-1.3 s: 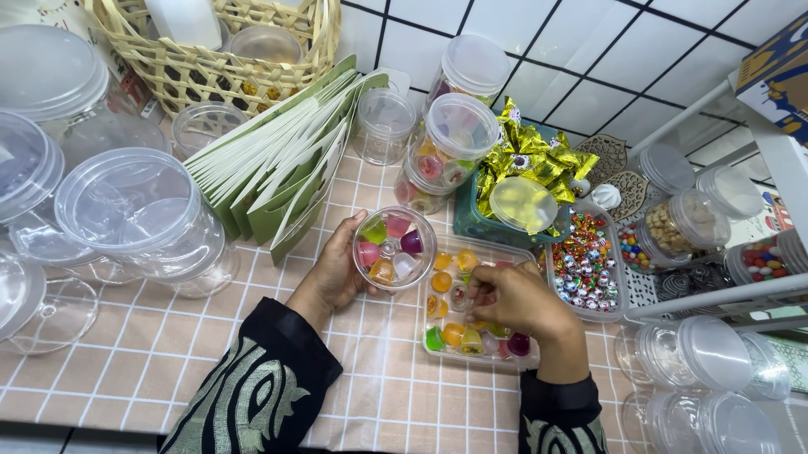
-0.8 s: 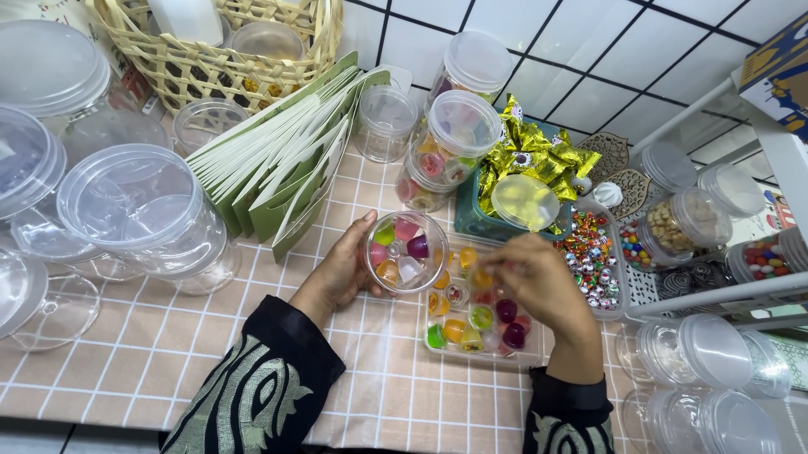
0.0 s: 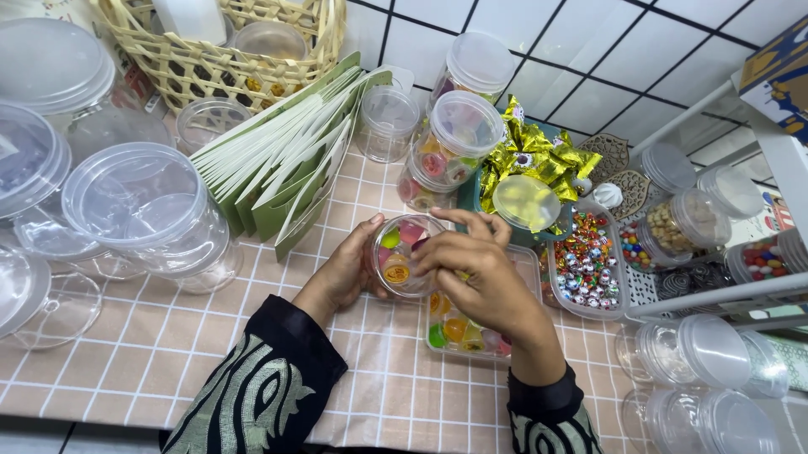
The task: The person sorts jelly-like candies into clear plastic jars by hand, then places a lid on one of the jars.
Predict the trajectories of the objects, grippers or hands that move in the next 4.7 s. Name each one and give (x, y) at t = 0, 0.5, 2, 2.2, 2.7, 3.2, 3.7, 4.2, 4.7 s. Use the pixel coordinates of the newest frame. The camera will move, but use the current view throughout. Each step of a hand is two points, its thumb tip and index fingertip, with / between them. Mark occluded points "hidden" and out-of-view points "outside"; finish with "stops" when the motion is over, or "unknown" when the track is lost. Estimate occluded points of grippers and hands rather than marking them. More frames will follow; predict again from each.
clear plastic jar of jelly candies: (407, 256) (408, 260) (418, 239) (421, 245) (411, 254) (411, 233) (416, 258) (422, 240) (425, 243)
round translucent plastic lid: (526, 203) (526, 203) (535, 196) (498, 211) (438, 251) (435, 222) (444, 257) (439, 224) (442, 225)
left hand: (378, 212)/(411, 236) (381, 214)/(410, 235) (384, 232)/(401, 206) (391, 243)/(407, 212) (388, 230)/(403, 216) (389, 226)/(397, 204) (387, 218)/(417, 232) (381, 228)/(418, 226) (385, 239)/(411, 210)
right hand: (434, 264)/(415, 278) (434, 268)/(417, 272) (508, 207)/(548, 166) (481, 238)/(508, 172) (437, 299)/(421, 209) (420, 280)/(443, 179) (424, 301)/(422, 209) (472, 233)/(443, 192) (448, 252)/(444, 197)

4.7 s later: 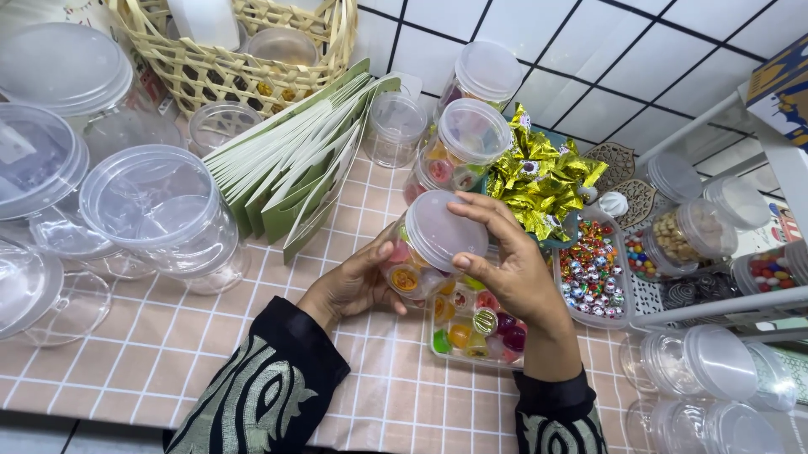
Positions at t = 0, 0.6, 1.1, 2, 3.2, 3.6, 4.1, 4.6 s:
clear plastic jar of jelly candies: (431, 247) (428, 238) (427, 248) (431, 250) (482, 279) stops
round translucent plastic lid: (448, 230) (454, 233) (459, 249) (459, 248) (500, 268) (499, 274) (494, 274) (489, 275)
small empty clear jar with lid: (395, 129) (395, 129) (395, 129) (395, 129) (395, 129) (395, 129) (403, 135) (403, 156)
left hand: (391, 243)/(417, 214) (412, 265)/(406, 199) (414, 264)/(413, 200) (412, 262)/(421, 208) (387, 191)/(387, 150) (387, 162)/(402, 111) (405, 156)/(394, 129) (406, 166)/(390, 113)
right hand: (454, 257)/(451, 202) (440, 273)/(457, 190) (447, 294)/(444, 203) (446, 292)/(454, 209) (483, 312)/(482, 231) (485, 312)/(480, 243) (483, 313)/(475, 243) (475, 314)/(471, 244)

